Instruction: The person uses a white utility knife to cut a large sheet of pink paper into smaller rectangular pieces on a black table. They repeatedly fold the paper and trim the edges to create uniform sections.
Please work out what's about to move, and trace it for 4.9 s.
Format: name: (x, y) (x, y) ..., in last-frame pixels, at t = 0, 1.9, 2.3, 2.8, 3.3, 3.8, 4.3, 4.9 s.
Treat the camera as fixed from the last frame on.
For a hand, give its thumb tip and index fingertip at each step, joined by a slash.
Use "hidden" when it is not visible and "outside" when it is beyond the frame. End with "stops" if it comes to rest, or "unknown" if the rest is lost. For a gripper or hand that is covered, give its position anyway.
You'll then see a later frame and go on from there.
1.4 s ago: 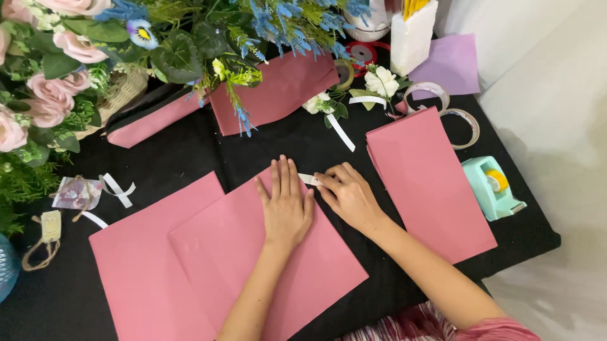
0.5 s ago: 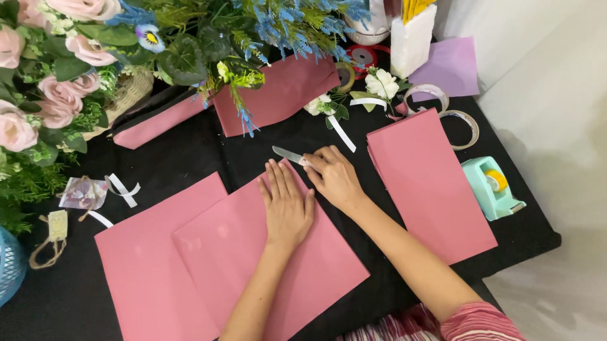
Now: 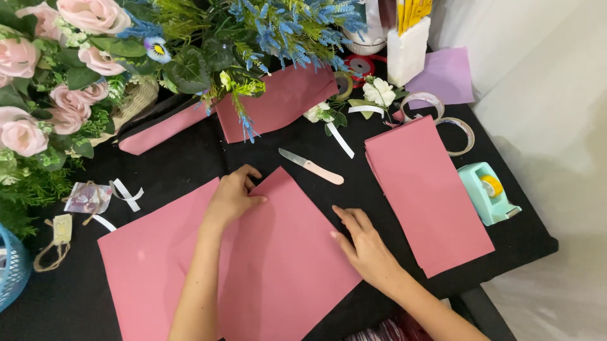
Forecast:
pink paper sheet: (270, 260) (248, 305) (217, 274) (297, 285) (315, 294) (309, 267) (311, 264) (306, 262)
left hand: (265, 203)/(258, 179) (149, 315)/(136, 299) (146, 274)/(147, 238) outside/(275, 318) outside/(252, 337) (243, 279)/(230, 266) (249, 270)/(244, 267) (248, 268)/(245, 263)
right hand: (334, 233)/(333, 207) (331, 64)/(346, 68) (319, 235)/(300, 133) (369, 292)/(362, 304) (384, 294)/(375, 306) (377, 276)/(377, 281) (381, 276)/(389, 280) (314, 255)/(306, 226)

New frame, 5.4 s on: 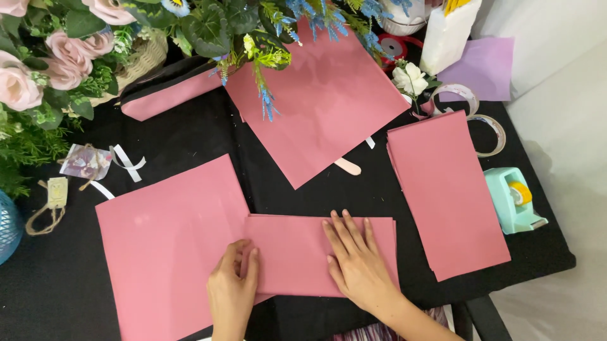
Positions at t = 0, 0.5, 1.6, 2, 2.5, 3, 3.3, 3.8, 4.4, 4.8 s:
white utility knife: (344, 165) (344, 165) (344, 165) (344, 165) (344, 165) (344, 165) (344, 165) (344, 165) (412, 231) (425, 238)
pink paper sheet: (318, 256) (319, 258) (146, 296) (51, 317) (14, 302) (125, 252) (144, 246) (144, 254) stops
pink paper sheet: (173, 248) (173, 248) (173, 248) (170, 259) (239, 258) (297, 251) (302, 248) (298, 260) (305, 264) (307, 270)
left hand: (254, 253)/(250, 245) (254, 253)/(250, 244) outside/(124, 340) (47, 306)/(2, 306) outside (133, 296)/(139, 311) (136, 299)/(135, 304) (345, 287)/(344, 248) (376, 258)/(372, 214) (358, 233)/(355, 194)
right hand: (328, 256)/(325, 222) (324, 268)/(328, 231) (336, 195)/(327, 183) (241, 252)/(260, 242) (312, 238)/(313, 236) (356, 225)/(355, 192) (365, 220)/(361, 191) (357, 184)/(358, 171) (418, 251)/(417, 224) (372, 250)/(366, 235)

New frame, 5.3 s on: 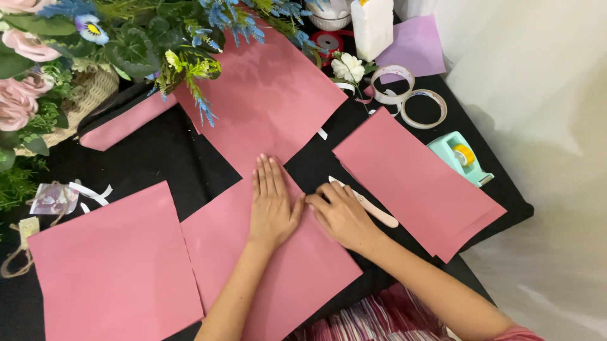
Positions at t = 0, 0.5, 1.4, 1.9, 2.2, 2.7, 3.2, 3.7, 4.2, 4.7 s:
white utility knife: (366, 205) (366, 205) (366, 205) (366, 205) (366, 205) (366, 205) (368, 205) (404, 259) (417, 292) (410, 290)
left hand: (304, 196)/(274, 162) (301, 204)/(274, 163) (296, 202)/(274, 163) (302, 196)/(274, 163) (300, 193)/(274, 162) (301, 193)/(274, 161) (328, 219)/(338, 203) (341, 243)/(349, 244) (345, 249)/(346, 253) (347, 252)/(346, 256)
right hand: (312, 209)/(310, 202) (294, 168)/(278, 159) (318, 192)/(300, 190) (341, 227)/(326, 222) (368, 257)/(342, 243) (390, 287)/(364, 271) (372, 218)/(373, 194) (414, 277)/(408, 253) (420, 305)/(416, 283) (413, 303)/(409, 280)

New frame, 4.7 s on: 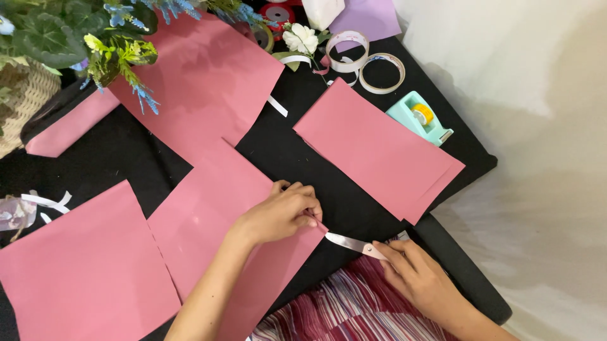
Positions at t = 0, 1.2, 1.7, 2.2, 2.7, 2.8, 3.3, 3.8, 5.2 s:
white utility knife: (366, 248) (346, 236) (345, 234) (347, 236) (344, 239) (344, 240) (342, 242) (336, 236) (316, 214)
pink paper sheet: (230, 237) (234, 240) (234, 240) (237, 242) (239, 246) (241, 248) (240, 251) (242, 250) (245, 247)
left hand: (316, 224)/(315, 228) (324, 208)/(289, 177) (325, 208)/(289, 177) (327, 213)/(292, 180) (329, 219)/(295, 187) (332, 224)/(297, 191) (329, 226)/(298, 194) (319, 229)/(299, 195) (296, 204)/(276, 169)
right hand: (383, 264)/(376, 242) (362, 249)/(357, 231) (359, 245)/(355, 230) (362, 247)/(357, 233) (359, 249)/(353, 235) (358, 251)/(352, 237) (358, 253)/(354, 239) (353, 249)/(347, 235) (337, 230)/(330, 219)

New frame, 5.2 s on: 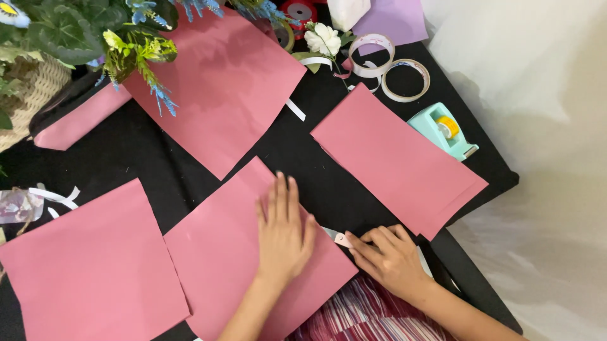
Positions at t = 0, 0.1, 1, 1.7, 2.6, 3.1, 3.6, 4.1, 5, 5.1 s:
white utility knife: (341, 239) (341, 239) (328, 222) (318, 209) (304, 194) (294, 182) (279, 167) (296, 148) stops
pink paper sheet: (97, 271) (97, 271) (97, 271) (97, 271) (97, 271) (97, 271) (97, 271) (97, 271) (109, 287) (102, 296)
left hand: (311, 215)/(292, 179) (302, 190)/(272, 161) (302, 189)/(268, 159) (289, 189)/(269, 160) (286, 192)/(265, 160) (288, 195)/(267, 163) (288, 196)/(266, 163) (292, 183)/(270, 152) (62, 329)/(13, 336) (62, 337)/(26, 340)
right hand: (352, 245)/(347, 234) (352, 244)/(348, 234) (342, 228)/(335, 217) (330, 213)/(324, 204) (314, 202)/(315, 198) (302, 192)/(306, 189) (290, 173)/(288, 167) (304, 164)/(312, 132) (170, 306)/(176, 271) (159, 309)/(174, 264)

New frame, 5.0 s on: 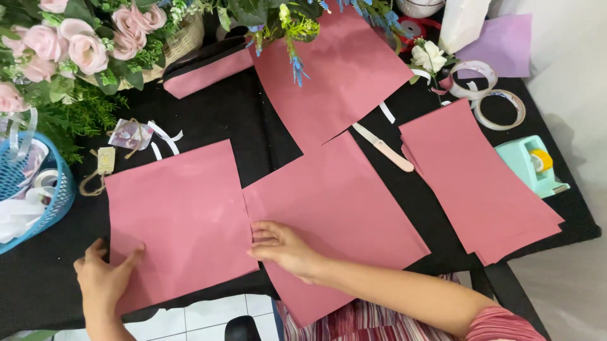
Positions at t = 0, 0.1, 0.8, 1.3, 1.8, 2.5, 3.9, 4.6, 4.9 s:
pink paper sheet: (180, 227) (174, 233) (315, 248) (329, 224) (327, 220) (327, 217) (361, 261) (353, 229) (345, 232)
left hand: (141, 249)/(99, 243) (141, 256)/(109, 250) (278, 292)/(227, 272) (276, 263)/(260, 249) (276, 259)/(261, 248) (271, 302)/(273, 286) (311, 331)/(306, 314) (308, 282)/(306, 285) (301, 269)/(291, 279)
right hand: (249, 252)/(251, 227) (241, 251)/(251, 220) (404, 266)/(397, 227) (408, 246)/(400, 218) (404, 241)/(398, 213) (428, 234)/(422, 204) (425, 265)/(404, 264) (420, 259)/(404, 251) (420, 219)/(406, 221)

